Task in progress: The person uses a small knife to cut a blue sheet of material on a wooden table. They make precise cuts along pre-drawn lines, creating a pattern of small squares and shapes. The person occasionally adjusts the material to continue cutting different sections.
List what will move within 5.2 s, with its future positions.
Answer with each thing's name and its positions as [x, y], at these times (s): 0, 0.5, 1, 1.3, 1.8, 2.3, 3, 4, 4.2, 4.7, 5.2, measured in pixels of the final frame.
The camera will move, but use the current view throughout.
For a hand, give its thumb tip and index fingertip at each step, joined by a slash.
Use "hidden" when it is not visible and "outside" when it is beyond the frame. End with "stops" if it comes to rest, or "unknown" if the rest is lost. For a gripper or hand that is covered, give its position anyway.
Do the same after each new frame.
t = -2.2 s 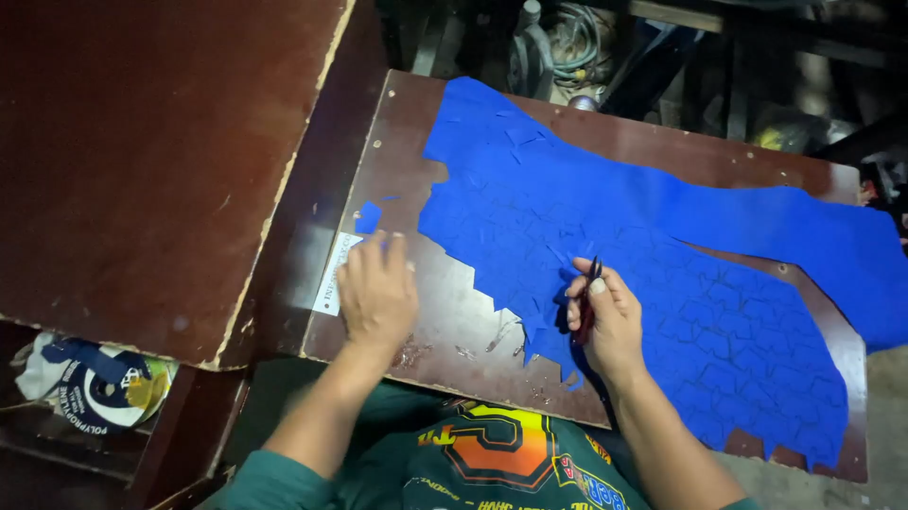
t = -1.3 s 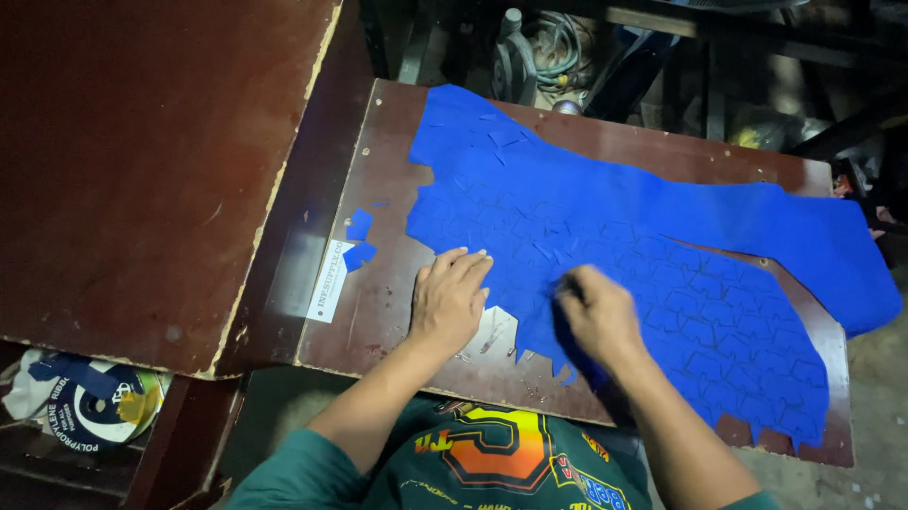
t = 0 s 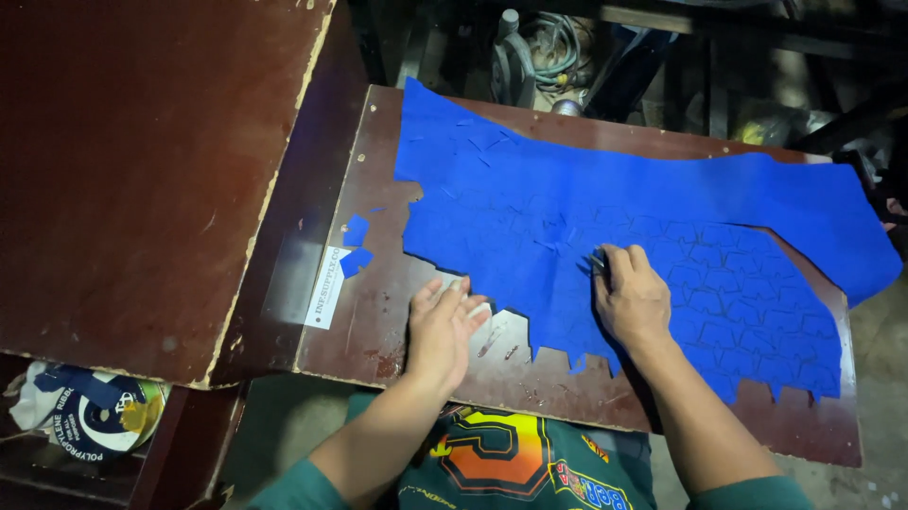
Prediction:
large blue sheet: [617, 224] [618, 221] [624, 224] [624, 223] [624, 221] [639, 222] [644, 224] [637, 223] stops
small dark red cutting tool: [597, 264] [619, 264] [546, 350] [542, 348] [548, 342] [572, 349] [574, 348] [569, 344] stops
left hand: [458, 285]/[438, 281] [513, 291]/[505, 303] [517, 286]/[502, 290] [522, 286]/[508, 292] [532, 290]/[521, 301] [555, 295]/[545, 309] [559, 295]/[550, 311] [555, 299]/[548, 314] stops
right hand: [599, 267]/[605, 252] [608, 275]/[614, 247] [540, 319]/[522, 325] [538, 315]/[518, 323] [546, 316]/[526, 320] [575, 323]/[554, 323] [574, 324]/[554, 327] [570, 323]/[552, 328] stops

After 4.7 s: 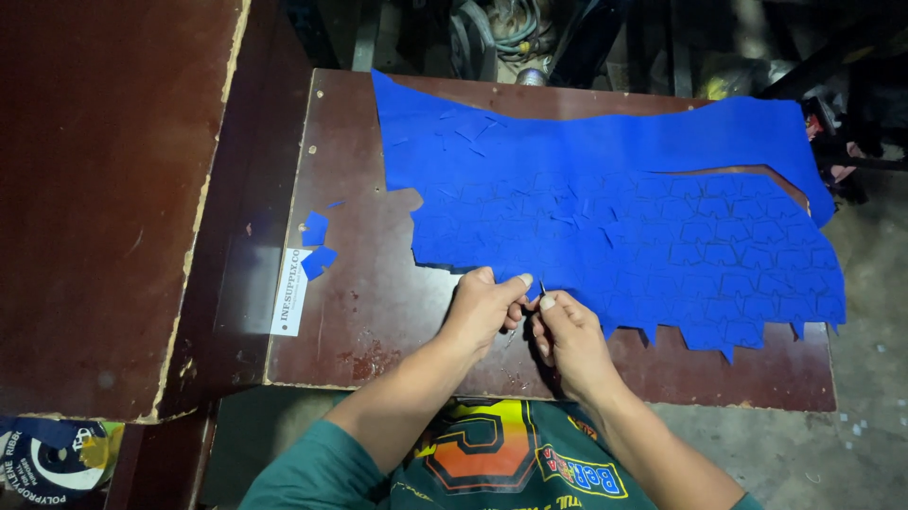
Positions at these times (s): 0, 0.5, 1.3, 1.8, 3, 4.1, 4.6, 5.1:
large blue sheet: [600, 197] [598, 198] [600, 199] [598, 200] [601, 201] [610, 236] [603, 232] [595, 233]
small dark red cutting tool: [546, 320] [546, 320] [556, 340] [548, 327] [544, 317] [546, 317] [534, 305] [523, 291]
left hand: [528, 283]/[524, 298] [528, 286]/[524, 301] [524, 284]/[516, 301] [527, 286]/[521, 304] [529, 288]/[522, 307] [500, 274]/[498, 289] [494, 270]/[492, 281] [487, 269]/[486, 263]
right hand: [543, 300]/[527, 306] [542, 299]/[527, 312] [545, 309]/[528, 316] [539, 295]/[526, 317] [536, 294]/[524, 313] [540, 299]/[519, 302] [522, 290]/[508, 305] [512, 274]/[500, 289]

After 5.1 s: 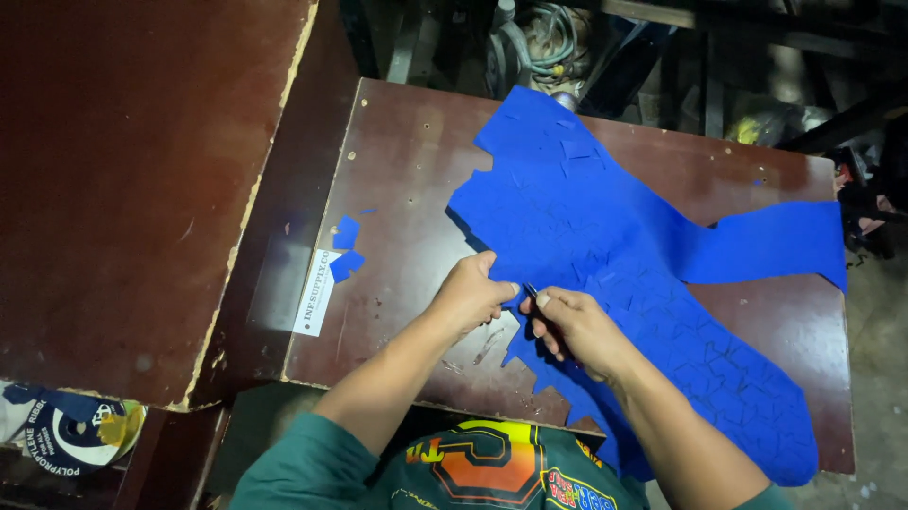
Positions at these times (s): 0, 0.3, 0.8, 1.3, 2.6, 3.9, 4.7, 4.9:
small dark red cutting tool: [546, 316] [542, 315] [536, 311] [534, 311] [526, 300] [521, 293] [570, 303] [569, 306]
left hand: [511, 290]/[510, 283] [507, 291]/[506, 287] [507, 294]/[492, 266] [506, 293]/[500, 288] [507, 296]/[501, 284] [499, 281]/[500, 300] [497, 294]/[503, 288] [498, 281]/[504, 278]
right hand: [536, 299]/[523, 312] [532, 302]/[523, 319] [526, 298]/[520, 317] [528, 300]/[519, 316] [524, 295]/[513, 307] [519, 288]/[510, 302] [565, 288]/[547, 287] [567, 290]/[550, 286]

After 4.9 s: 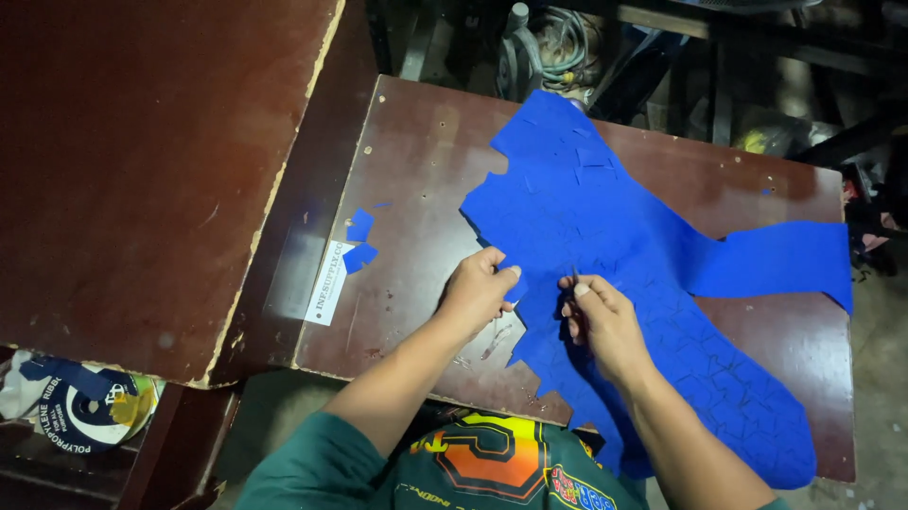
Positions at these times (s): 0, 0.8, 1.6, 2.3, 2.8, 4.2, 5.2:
large blue sheet: [627, 269] [619, 253] [612, 250] [608, 250] [600, 243] [596, 244] [623, 275]
small dark red cutting tool: [579, 305] [536, 278] [530, 278] [525, 276] [517, 275] [507, 279] [565, 320]
left hand: [510, 277]/[516, 275] [507, 264]/[515, 272] [509, 279]/[511, 274] [503, 279]/[507, 286] [497, 283]/[502, 300] [498, 296]/[503, 308] [534, 282]/[537, 286]
right hand: [578, 288]/[560, 284] [533, 271]/[538, 292] [528, 271]/[536, 288] [517, 272]/[529, 288] [512, 271]/[526, 288] [505, 280]/[517, 295] [565, 305]/[547, 297]

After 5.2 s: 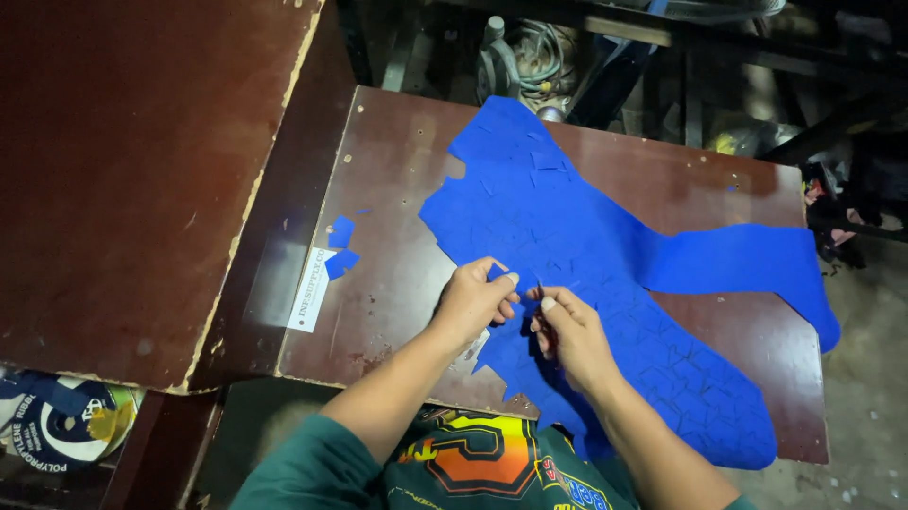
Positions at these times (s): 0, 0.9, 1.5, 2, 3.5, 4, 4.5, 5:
small dark red cutting tool: [546, 317] [539, 318] [533, 314] [533, 313] [534, 309] [536, 306] [557, 300] [551, 301]
small blue cutout piece: [499, 276] [505, 277] [511, 282] [511, 282] [513, 283] [515, 283] [514, 291] [515, 283]
left hand: [514, 281]/[517, 285] [512, 279]/[513, 280] [516, 281]/[517, 284] [516, 279]/[517, 285] [518, 288]/[520, 291] [522, 292]/[522, 295] [522, 302]/[522, 297] [513, 287]/[513, 292]
right hand: [545, 303]/[528, 296] [539, 303]/[522, 297] [534, 301]/[516, 299] [534, 299]/[517, 299] [536, 294]/[524, 305] [535, 293]/[522, 300] [543, 288]/[542, 273] [537, 284]/[538, 279]

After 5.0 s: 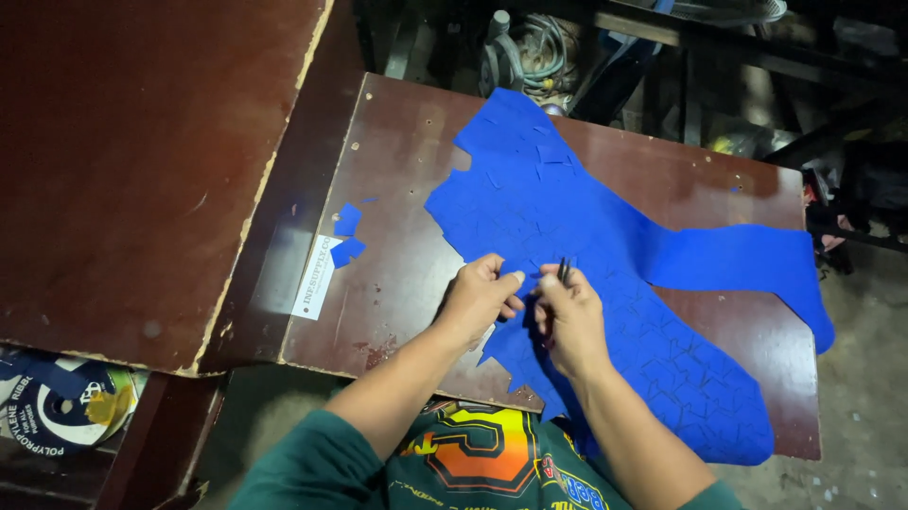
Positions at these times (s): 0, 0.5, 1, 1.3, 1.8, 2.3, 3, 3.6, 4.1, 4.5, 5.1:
small dark red cutting tool: [556, 295] [546, 322] stops
right hand: [543, 277]/[544, 272] [546, 307]/[525, 304] [540, 303]/[521, 306] [542, 304]/[524, 306] [542, 304]/[524, 307] [542, 304]/[526, 308] [542, 304]/[526, 309] [545, 305]/[528, 308] [543, 306]/[528, 308] [543, 306]/[527, 309] [550, 302]/[533, 301]

